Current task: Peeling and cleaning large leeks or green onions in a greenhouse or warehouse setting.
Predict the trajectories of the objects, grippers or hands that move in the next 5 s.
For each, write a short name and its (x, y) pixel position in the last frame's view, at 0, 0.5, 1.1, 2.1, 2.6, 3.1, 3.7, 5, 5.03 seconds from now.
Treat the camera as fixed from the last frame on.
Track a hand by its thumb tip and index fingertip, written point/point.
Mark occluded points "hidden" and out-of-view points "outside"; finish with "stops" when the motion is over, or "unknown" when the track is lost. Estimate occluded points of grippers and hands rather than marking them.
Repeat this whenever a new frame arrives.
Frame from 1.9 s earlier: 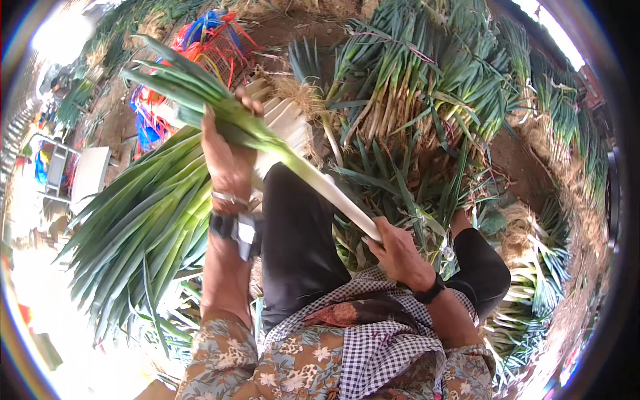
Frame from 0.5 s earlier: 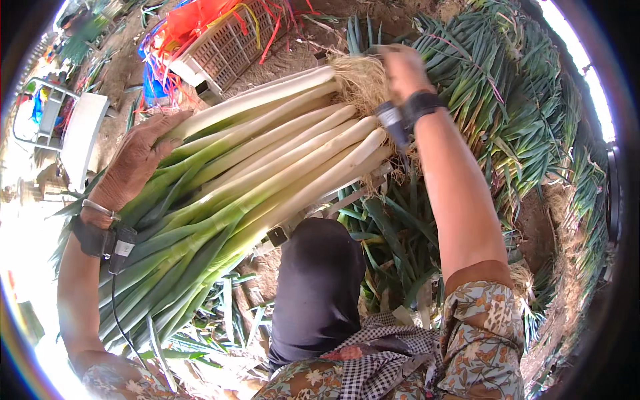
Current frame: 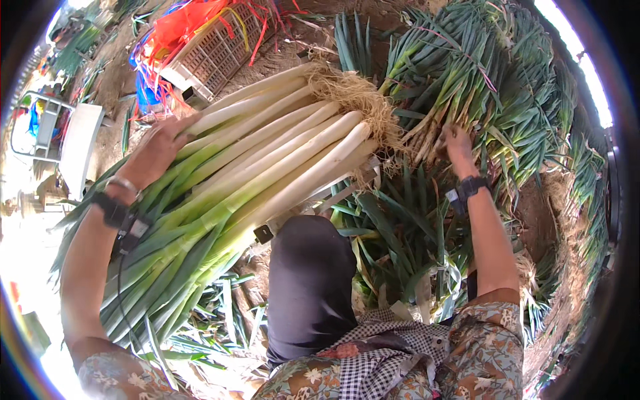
thick leek with blue-green leaves: hidden hidden (472, 148) (478, 227) (506, 247) (478, 227) (459, 204) (488, 233) (484, 234)
left hand: (190, 137)/(198, 115) (359, 98)/(366, 84) (473, 193)/(467, 196) (476, 190)/(464, 191) (471, 247)/(471, 241) (521, 176)/(519, 177) (484, 175)/(470, 160) (526, 173)/(526, 182) (525, 175)/(523, 178)
right hand: (442, 126)/(441, 130) (433, 201)/(429, 200) (451, 162)/(451, 172) (455, 267)/(448, 277) (462, 309)/(460, 305) (425, 288)/(424, 276) (455, 216)/(457, 204) (420, 269)/(425, 260) (426, 266)/(432, 255)

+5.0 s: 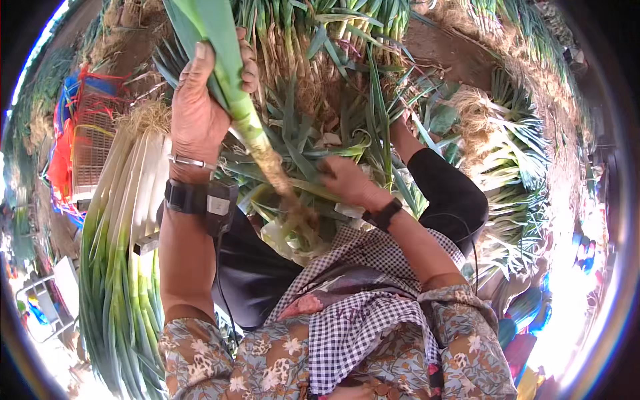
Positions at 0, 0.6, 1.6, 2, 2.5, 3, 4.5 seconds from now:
thick leek with blue-green leaves: (246, 118) (266, 119) (214, 89) (198, 120) (180, 128) (195, 126) (206, 111)
left hand: (195, 49)/(239, 39) (250, 56)/(254, 47) (133, 76)/(168, 54) (122, 80)/(164, 56) (107, 89)/(149, 65) (110, 99)/(152, 71) (78, 104)/(122, 80)
right hand: (320, 178)/(320, 164) (276, 190)/(275, 180) (258, 114)/(262, 93) (300, 216)/(298, 208) (317, 214)/(311, 199) (282, 159)/(283, 145) (330, 150)/(329, 141)

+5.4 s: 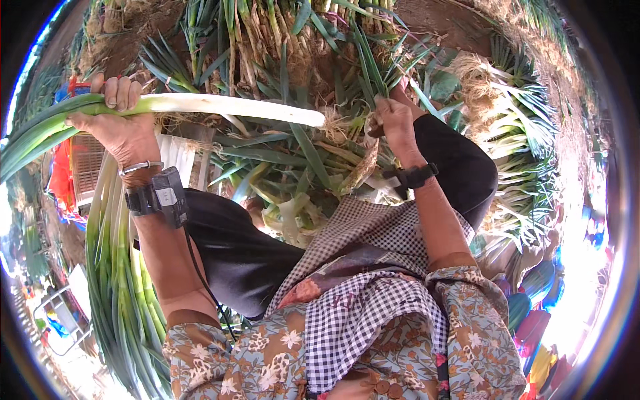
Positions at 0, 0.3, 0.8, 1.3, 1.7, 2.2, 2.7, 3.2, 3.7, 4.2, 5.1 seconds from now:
thick leek with blue-green leaves: (178, 103) (194, 92) (186, 96) (202, 96) (212, 96) (210, 96) (219, 92) (220, 86) outside (560, 105) hidden
left hand: (61, 124)/(101, 84) (79, 103)/(130, 58) (63, 121)/(113, 77) (80, 92)/(135, 62) (93, 77)/(158, 40) (94, 77)/(160, 41) (109, 76)/(171, 38) (105, 66)/(167, 31) (361, 85)/(356, 59) (291, 31)/(305, 41) (242, 55)/(256, 60)
right hand: (372, 109)/(370, 105) (291, 83)/(283, 69) (379, 115)/(378, 104) (307, 132)/(291, 123) (310, 143)/(293, 133) (307, 138)/(292, 128) (255, 93)/(256, 91) (354, 106)/(355, 95) (340, 91)/(340, 79) (492, 82)/(496, 83) (307, 47)/(297, 56)

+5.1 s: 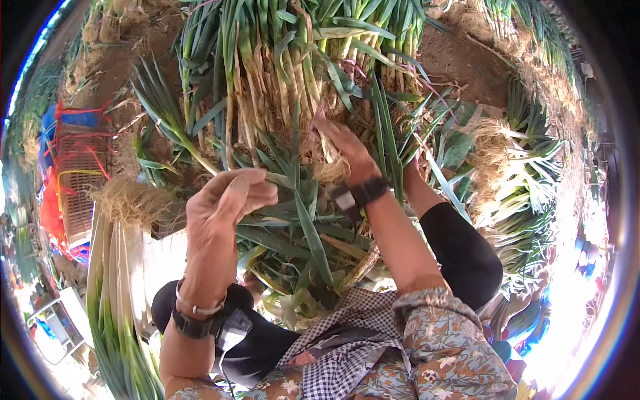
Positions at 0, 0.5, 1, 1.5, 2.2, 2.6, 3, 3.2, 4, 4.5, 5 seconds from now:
slender leek with bright green leaves: (311, 85) (346, 206) (259, 229) (253, 247) (236, 232) (255, 224) (278, 201) (297, 223) (316, 213) (318, 216) (231, 203)
left hand: (241, 177)/(260, 174) (281, 143)/(306, 143) (177, 186)/(202, 152) (171, 218)/(209, 176) (135, 209)/(189, 129) (170, 183)/(201, 144) (213, 165)/(227, 138) (245, 171)/(258, 147) (300, 203)/(306, 179) (311, 214)/(309, 177) (156, 186)/(154, 144)
right hand: (322, 119)/(308, 123) (404, 333)/(374, 339) (341, 289)/(336, 263) (282, 240)/(264, 224) (290, 261)/(301, 240) (291, 248)/(302, 240) (311, 264)/(310, 255) (330, 286)/(330, 275) (355, 238)/(355, 226) (346, 228)/(344, 226) (352, 250)/(352, 240)

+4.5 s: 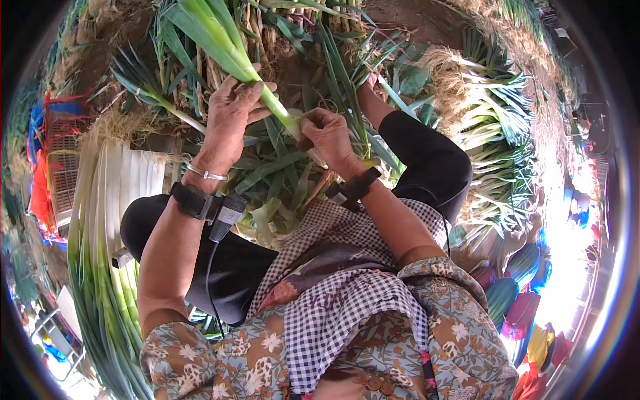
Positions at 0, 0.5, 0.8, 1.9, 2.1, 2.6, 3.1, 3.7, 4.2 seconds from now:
slender leek with bright green leaves: (272, 103) (198, 84) (196, 96) (136, 146) (128, 152) (131, 148) (102, 158) (155, 117) (148, 109)
left hand: (259, 81)/(258, 66) (147, 59)/(151, 39) (152, 65)/(156, 50) (41, 144)/(76, 104) (36, 149)/(64, 113) (40, 137)/(66, 116) (72, 123)/(80, 125) (115, 74)/(129, 74) (137, 70)/(151, 74)
right hand: (303, 123)/(301, 123) (312, 144)/(311, 135) (336, 164)/(333, 158) (259, 167)/(252, 155) (256, 200)/(249, 192) (272, 209)/(260, 192) (379, 197)/(375, 203) (276, 74)/(274, 69) (240, 78)/(253, 74)

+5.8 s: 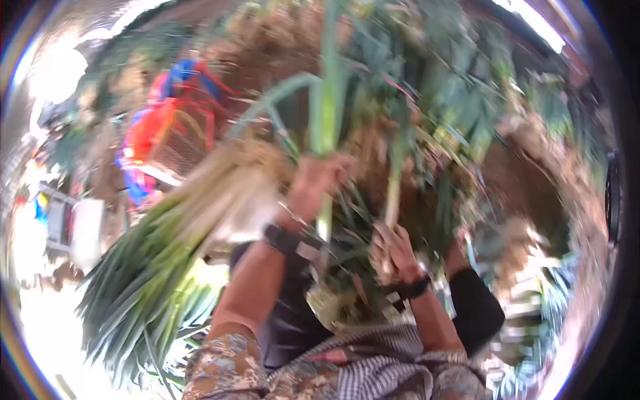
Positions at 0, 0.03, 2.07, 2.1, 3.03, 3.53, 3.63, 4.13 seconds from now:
slender leek with bright green leaves: (325, 190) (321, 190) (363, 226) (362, 227) (362, 229) (356, 221) (351, 213) (319, 195)
slender leek with forked green leaves: (396, 170) (395, 178) (383, 238) (382, 239) (377, 228) (365, 208) (371, 213) (339, 197)
left hand: (352, 155)/(355, 157) (347, 155)/(350, 157) (372, 189)/(375, 183) (371, 188)/(376, 183) (381, 181)/(388, 175) (359, 162)/(372, 158) (351, 152)/(360, 148) (316, 122)/(318, 119)
right hand: (385, 232)/(381, 240) (385, 237)/(381, 245) (391, 259)/(369, 258) (392, 259)/(369, 258) (392, 251)/(380, 243) (399, 266)/(399, 262) (404, 278)/(405, 274) (375, 292)/(376, 277)

